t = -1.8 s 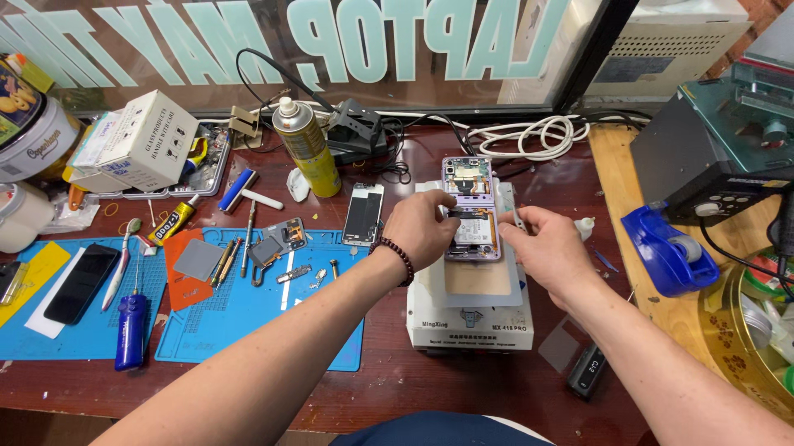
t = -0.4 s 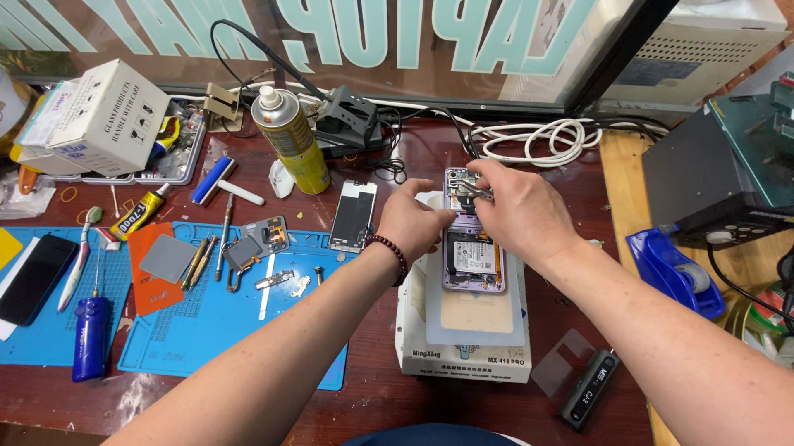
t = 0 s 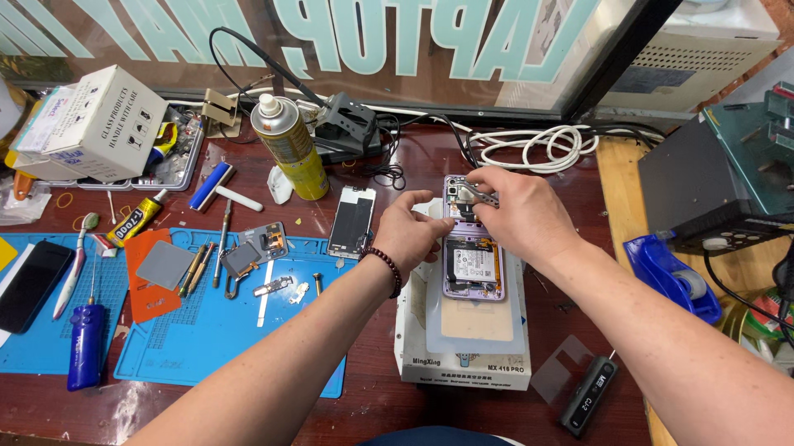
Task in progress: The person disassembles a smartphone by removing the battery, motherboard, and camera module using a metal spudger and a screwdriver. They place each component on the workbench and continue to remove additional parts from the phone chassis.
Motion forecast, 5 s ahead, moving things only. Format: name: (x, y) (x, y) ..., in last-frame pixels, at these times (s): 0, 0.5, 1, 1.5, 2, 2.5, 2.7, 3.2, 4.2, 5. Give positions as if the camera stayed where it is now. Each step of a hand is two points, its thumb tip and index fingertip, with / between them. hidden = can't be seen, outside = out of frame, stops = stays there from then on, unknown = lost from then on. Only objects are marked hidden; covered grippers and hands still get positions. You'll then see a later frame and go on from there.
curved metal tweezers: (479, 195) (486, 189) (523, 172) (521, 191) (494, 190) (481, 194) (472, 191) (487, 180) (481, 181) (461, 191)
right hand: (479, 206)/(471, 176) (479, 210)/(469, 178) (508, 187)/(505, 173) (510, 206)/(507, 190) (487, 204)/(483, 171) (484, 202)/(479, 178) (482, 203)/(475, 182) (484, 192)/(477, 168) (476, 206)/(469, 175) (465, 199)/(459, 169)

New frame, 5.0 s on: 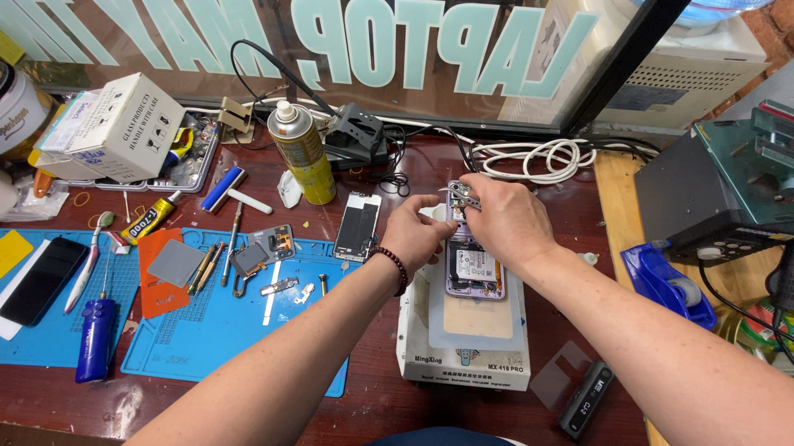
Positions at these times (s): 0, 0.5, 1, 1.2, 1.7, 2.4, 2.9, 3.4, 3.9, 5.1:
curved metal tweezers: (464, 198) (461, 194) (456, 198) (489, 179) (437, 208) (419, 209) stops
left hand: (456, 227)/(439, 203) (455, 226)/(439, 201) (457, 227)/(441, 203) (456, 226)/(439, 204) (432, 185)/(442, 203) (445, 224)/(437, 224) (439, 225)/(436, 221) (440, 225)/(436, 222) (450, 225)/(438, 225) (449, 224)/(438, 224)
right hand: (468, 206)/(462, 178) (463, 204)/(457, 172) (460, 208)/(452, 181) (478, 187)/(479, 166) (442, 219)/(443, 206) (452, 236)/(468, 242) (450, 233)/(461, 235) (443, 235)/(455, 232) (501, 150)/(495, 164) (479, 213)/(469, 201)

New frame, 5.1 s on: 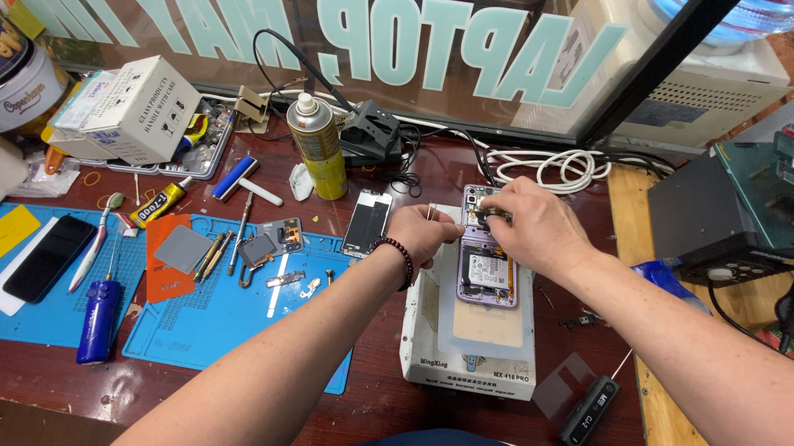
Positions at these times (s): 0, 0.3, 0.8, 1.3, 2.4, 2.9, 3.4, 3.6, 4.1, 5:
opened purple flip phone: (488, 244) (488, 244) (488, 244) (488, 244) (488, 244) (488, 244) (488, 244) (488, 244) (484, 249) (535, 234)
curved metal tweezers: (431, 213) (432, 213) (431, 214) (432, 214) (422, 202) (452, 236) (511, 220) (542, 207) (528, 189) (630, 180)
left hand: (463, 230)/(451, 229) (462, 229)/(451, 230) (463, 229)/(450, 230) (463, 229)/(451, 231) (449, 206)/(443, 218) (463, 207)/(474, 222) (478, 207)/(480, 219) (460, 223)/(463, 226) (452, 241)/(456, 236) (495, 222)/(510, 219)
right hand: (495, 222)/(485, 208) (487, 222)/(487, 211) (486, 215)/(477, 188) (483, 207)/(471, 186) (523, 225)/(517, 206) (514, 241)/(511, 235) (512, 233)/(507, 228) (541, 221)/(532, 230) (511, 197)/(520, 208) (604, 187)/(605, 194)

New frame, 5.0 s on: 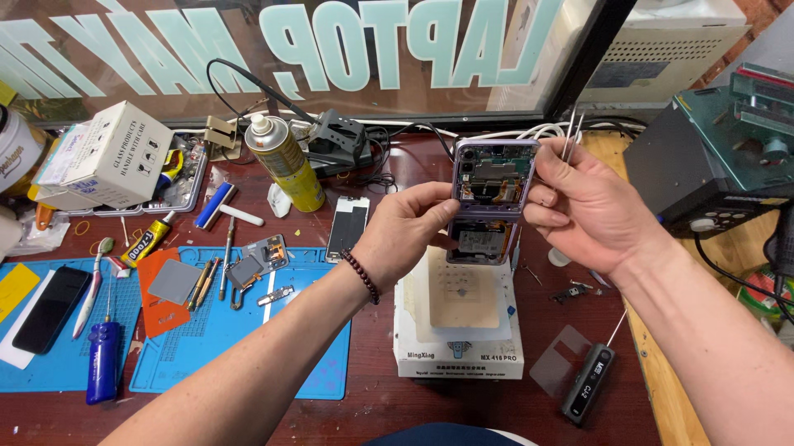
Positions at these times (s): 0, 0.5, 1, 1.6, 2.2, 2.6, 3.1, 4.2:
opened purple flip phone: (488, 207) (487, 220) (472, 228) (468, 229) (450, 251) stops
curved metal tweezers: (571, 139) (580, 152) (549, 164) (544, 176) (540, 219) (544, 242) (440, 230) (219, 321)
left hand: (454, 202)/(471, 197) (455, 202)/(475, 203) (449, 219)/(467, 223) (437, 214)/(458, 217) (429, 232)/(436, 236) (430, 238)/(424, 240) (443, 233)/(443, 238) (251, 336)/(237, 344)
right hand: (549, 150)/(550, 157) (542, 164)/(539, 156) (512, 165)/(510, 165) (512, 185)/(507, 188) (537, 209)/(523, 211) (537, 220)/(527, 223) (439, 208)/(434, 210) (344, 263)/(362, 260)

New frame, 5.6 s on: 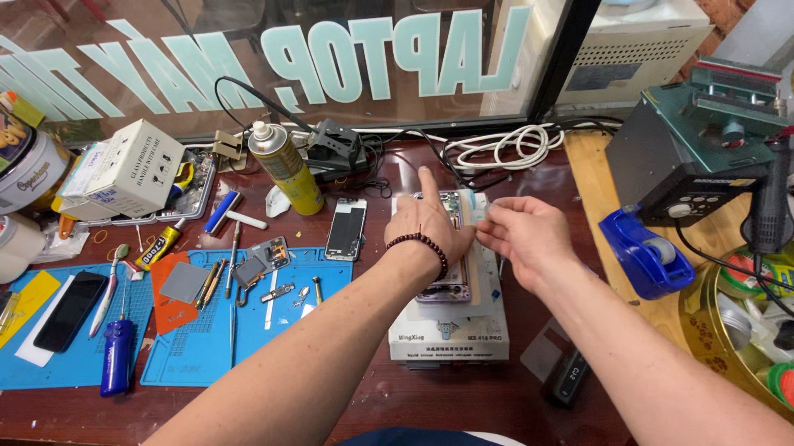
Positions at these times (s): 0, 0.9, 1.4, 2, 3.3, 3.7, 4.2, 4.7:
small SIM tray: hidden hidden hidden hidden hidden (523, 198) (592, 249) (576, 249)
left hand: (476, 232)/(416, 163) (455, 209)/(405, 178) (462, 219)/(409, 177) (463, 242)/(410, 171) (476, 251)/(429, 167) (473, 253)/(430, 180) (477, 244)/(438, 188) (440, 212)/(406, 194)
right hand: (494, 207)/(495, 206) (474, 179)/(475, 176) (479, 182)/(481, 179) (479, 194)/(478, 193) (478, 217)/(478, 224) (537, 205)/(541, 212) (599, 255)/(600, 259) (596, 253)/(603, 249)

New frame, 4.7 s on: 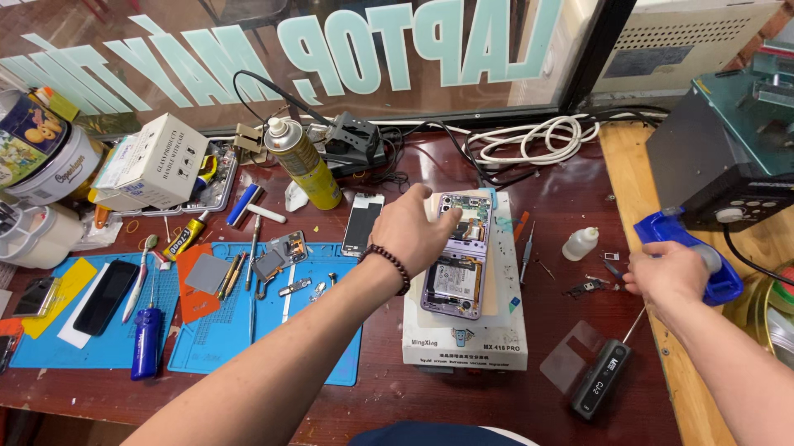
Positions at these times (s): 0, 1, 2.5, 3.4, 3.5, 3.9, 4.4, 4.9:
curved metal tweezers: (253, 313) (253, 313) (243, 335) (300, 204) (355, 228) (418, 218) (410, 229) (409, 233)
left hand: (459, 214)/(425, 193) (387, 228)/(391, 235) (274, 283)/(273, 283) (347, 200)/(342, 198) (380, 189)/(372, 188) (441, 186)/(441, 193) (426, 201)/(433, 212) (432, 208)/(439, 218)
right hand: (633, 255)/(641, 252) (462, 223)/(453, 218) (436, 222)/(430, 219) (415, 218)/(412, 220) (414, 214)/(408, 210) (458, 221)/(454, 217) (461, 231)/(449, 238) (452, 229)/(444, 231)

